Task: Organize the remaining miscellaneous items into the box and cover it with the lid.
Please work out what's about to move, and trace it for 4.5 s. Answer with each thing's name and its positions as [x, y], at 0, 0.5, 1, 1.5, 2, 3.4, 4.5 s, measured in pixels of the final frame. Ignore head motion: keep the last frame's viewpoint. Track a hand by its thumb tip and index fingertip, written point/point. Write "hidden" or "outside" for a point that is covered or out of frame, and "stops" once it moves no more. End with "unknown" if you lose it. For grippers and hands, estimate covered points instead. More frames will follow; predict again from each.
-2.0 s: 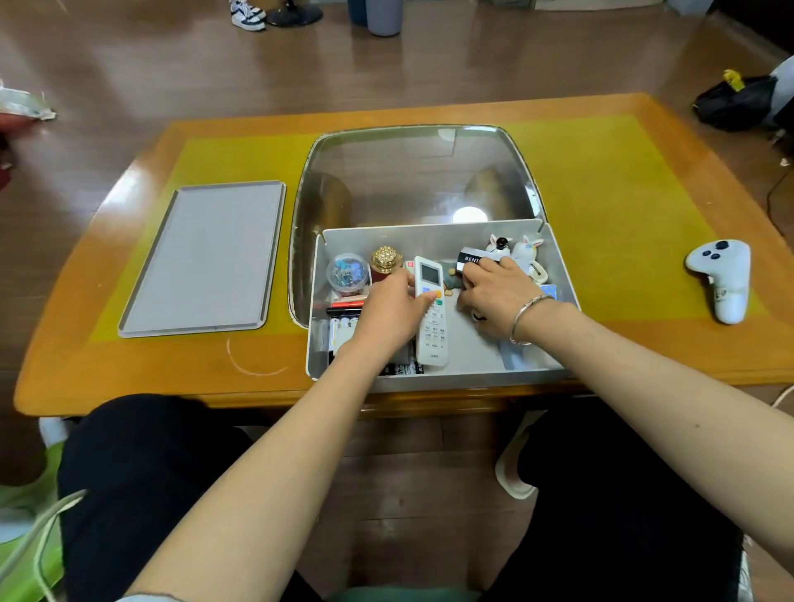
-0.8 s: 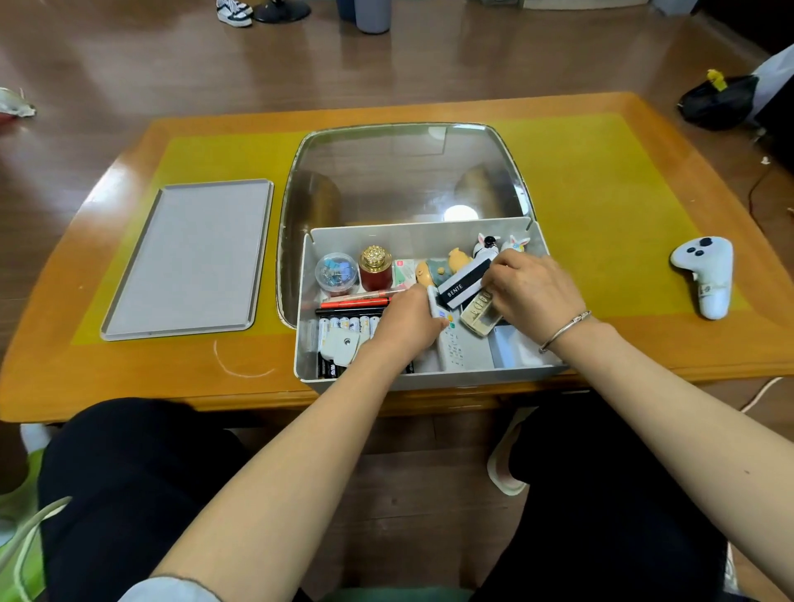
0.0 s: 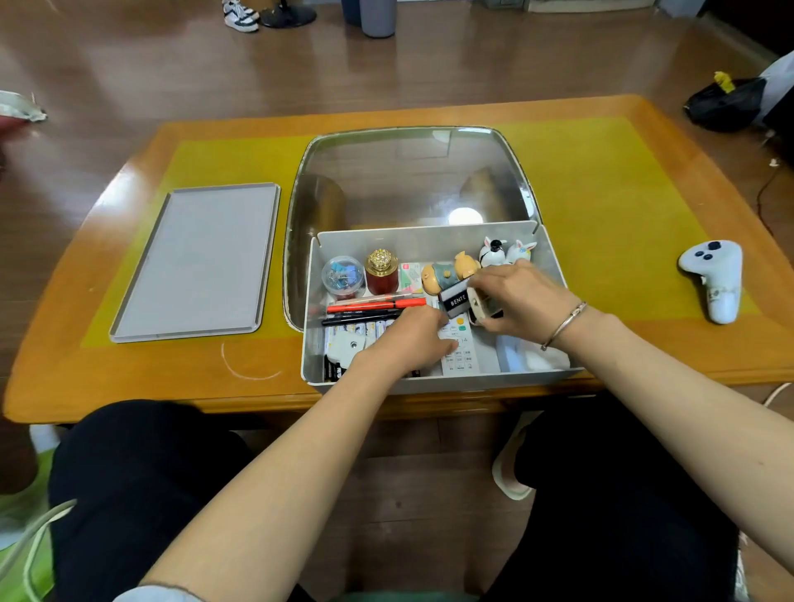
beige remote control: [478, 303] [467, 273] [384, 273] [363, 282] [324, 273] [298, 280] [317, 279]
gray and black BENTE stapler: [459, 299] [478, 295] [470, 297] [466, 302] [380, 281] [352, 269] [371, 274]
small white clip fan: [346, 344] [346, 344] [346, 344] [346, 344] [346, 344] [490, 283] [508, 278]
left hand: [455, 341]/[443, 321] [484, 311]/[466, 267] [400, 284]/[389, 267] [391, 278]/[377, 266] [354, 276]/[338, 264] [327, 269]/[308, 262] [347, 270]/[325, 261]
right hand: [477, 311]/[469, 284] [473, 256]/[477, 231] [477, 307]/[472, 284] [475, 316]/[473, 288] [406, 297]/[408, 255] [511, 296]/[516, 266] [501, 294]/[503, 249]

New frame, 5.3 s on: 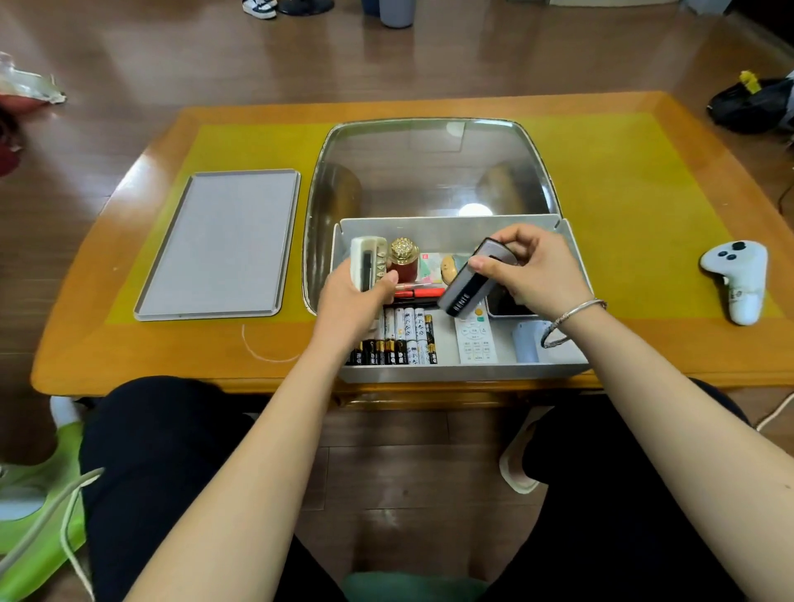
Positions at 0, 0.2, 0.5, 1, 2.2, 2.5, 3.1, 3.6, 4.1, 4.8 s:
beige remote control: [368, 276] [383, 282] [402, 302] [433, 311] [448, 324] stops
gray and black BENTE stapler: [475, 279] [466, 285] [492, 308] [477, 323] [500, 334] [500, 340] stops
left hand: [395, 272]/[389, 261] [412, 284]/[410, 276] [377, 232]/[436, 290] [427, 247]/[453, 269] [440, 303]/[424, 319] [449, 317]/[427, 323] [445, 318]/[428, 332] [444, 320]/[432, 331] [436, 316]/[429, 329] [395, 317]/[392, 311]
right hand: [468, 260]/[482, 246] [463, 257]/[466, 254] [471, 247]/[467, 275] [446, 258]/[456, 288] [504, 304]/[512, 313] [503, 311]/[509, 318] [498, 317]/[511, 326] stops

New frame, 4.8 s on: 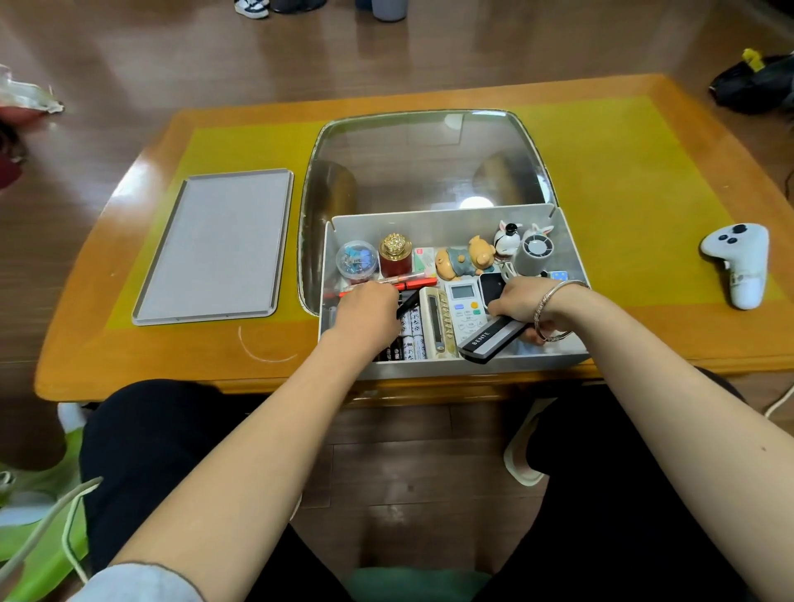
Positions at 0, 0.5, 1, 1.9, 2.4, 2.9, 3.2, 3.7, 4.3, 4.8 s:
gray and black BENTE stapler: [494, 336] [494, 336] [493, 337] [493, 330] [477, 283] [418, 254] [401, 254] [414, 265] stops
black and red pens: [404, 293] [405, 280] [405, 281] [404, 282] [360, 292] stops
small blue polka-dot item: [558, 276] [558, 276] [558, 276] [558, 276] [558, 276] [558, 276] [558, 276] [568, 261] [577, 248] [503, 324]
left hand: [389, 313]/[386, 307] [382, 276]/[383, 261] [389, 273]/[381, 268] [392, 271]/[381, 265] [468, 299]/[461, 297] [417, 266]/[412, 270] [403, 264]/[395, 264] [417, 273]/[408, 279] stops
right hand: [497, 309]/[508, 319] [497, 311]/[506, 319] [496, 309]/[508, 320] [490, 301]/[497, 315] [466, 260]/[476, 265] [533, 253]/[527, 237] [561, 234]/[560, 223] [554, 280]/[557, 265] [576, 241]/[582, 228] [495, 314]/[510, 310]

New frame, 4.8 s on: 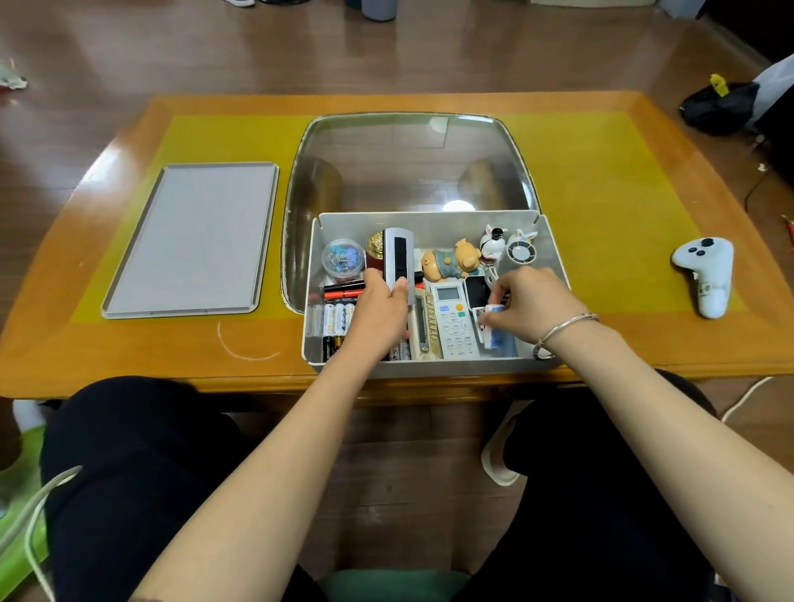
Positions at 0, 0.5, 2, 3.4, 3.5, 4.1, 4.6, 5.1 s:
gray and black BENTE stapler: [398, 264] [401, 265] [516, 275] [520, 313] stops
small white clip fan: [515, 258] [515, 258] [515, 258] [515, 258] [515, 258] [521, 261] [508, 260] [515, 285]
left hand: [399, 274]/[394, 278] [400, 275]/[395, 279] [468, 287]/[473, 267] [520, 338]/[484, 306] [519, 338]/[483, 305] [487, 308]/[473, 287] [488, 288]/[483, 256] [483, 300]/[485, 267]
right hand: [481, 316]/[495, 312] [476, 343]/[484, 323] [527, 275]/[522, 259] [546, 300]/[539, 308] [545, 286]/[545, 296] [508, 260]/[517, 236] [525, 253]/[526, 234] [532, 279]/[521, 268]

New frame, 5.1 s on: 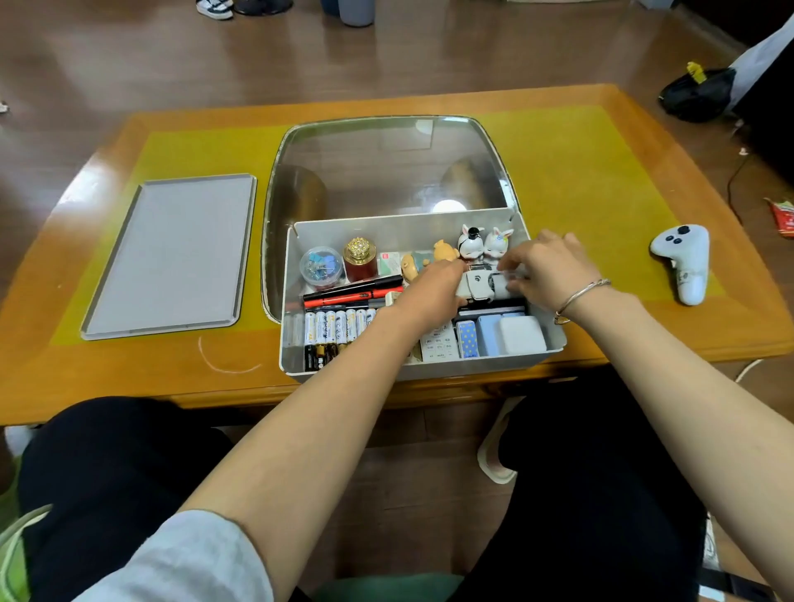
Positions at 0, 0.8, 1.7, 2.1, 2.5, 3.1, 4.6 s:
gray rectangular box lid: [175, 254] [175, 254] [156, 251] [253, 127] [410, 87] [429, 179] [407, 262]
left hand: [463, 300]/[463, 267] [272, 248]/[263, 216] [210, 280]/[210, 259] [184, 161]/[207, 135] [296, 23]/[271, 22] [277, 180]/[280, 199] [314, 253]/[295, 233]
right hand: [509, 277]/[498, 266] [498, 280]/[494, 249] [474, 286]/[488, 255] [495, 219]/[514, 189] [528, 123]/[572, 100] [576, 166]/[562, 204] [523, 252]/[538, 234]

